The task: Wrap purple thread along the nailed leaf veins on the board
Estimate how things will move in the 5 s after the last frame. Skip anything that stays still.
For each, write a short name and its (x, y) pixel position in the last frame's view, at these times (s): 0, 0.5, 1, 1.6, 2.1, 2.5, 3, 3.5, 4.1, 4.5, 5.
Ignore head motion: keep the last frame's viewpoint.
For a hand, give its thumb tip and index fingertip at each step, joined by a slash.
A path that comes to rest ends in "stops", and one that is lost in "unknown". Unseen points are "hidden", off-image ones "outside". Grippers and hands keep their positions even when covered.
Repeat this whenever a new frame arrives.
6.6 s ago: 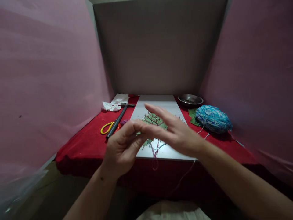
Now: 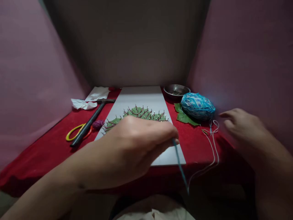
blue and white yarn strand: (135, 163) (182, 170) (183, 150) (165, 144) (145, 134) (139, 135) (139, 135) (146, 141) (151, 136) (151, 144) (150, 155)
right hand: (227, 120)/(220, 117) (170, 146)/(163, 135) (181, 132)/(171, 131) (166, 131)/(158, 130) (150, 137)/(153, 143) (146, 137)/(148, 140) (144, 142)/(138, 143) (146, 138)/(144, 145) (150, 139)/(149, 147) (142, 156)/(150, 167) (151, 156)/(150, 166)

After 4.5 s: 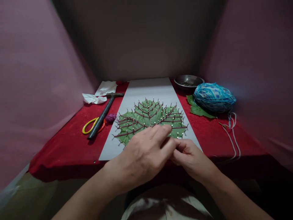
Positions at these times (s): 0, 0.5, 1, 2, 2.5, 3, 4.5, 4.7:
blue and white yarn strand: (169, 137) (169, 147) (172, 146) (175, 145) (172, 144) (175, 140) (177, 147) (178, 149)
left hand: (167, 144)/(166, 147) (171, 144)/(168, 147) (168, 148)/(176, 148) (171, 150)/(177, 148) (167, 146)/(170, 148) (172, 148)/(175, 142) (165, 154)/(169, 155) (168, 153)/(170, 151)
right hand: (163, 148)/(170, 160) (172, 148)/(170, 159) (173, 145)/(173, 157) (173, 144)/(171, 146) (171, 146)/(168, 146) (177, 143)/(174, 148) (182, 141)/(179, 145) (183, 142)/(181, 145)

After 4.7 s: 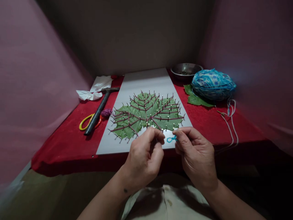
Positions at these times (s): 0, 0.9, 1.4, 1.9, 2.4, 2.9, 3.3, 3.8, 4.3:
blue and white yarn strand: (172, 139) (171, 152) (167, 150) (167, 144) (168, 146) (167, 146) (166, 143) (170, 150) (167, 144)
left hand: (161, 144)/(164, 142) (173, 141)/(171, 135) (170, 136)/(168, 137) (170, 141)/(169, 136) (168, 135)/(166, 139) (167, 133)/(165, 139) (165, 132)/(164, 137) (167, 141)/(167, 146) (168, 142)/(165, 147)
right hand: (176, 132)/(175, 135) (171, 135)/(168, 143) (168, 139)/(168, 144) (167, 143)/(168, 147) (168, 141)/(169, 148) (166, 141)/(167, 146) (168, 144)/(170, 149) (168, 141)/(170, 150) (166, 143)/(166, 146)

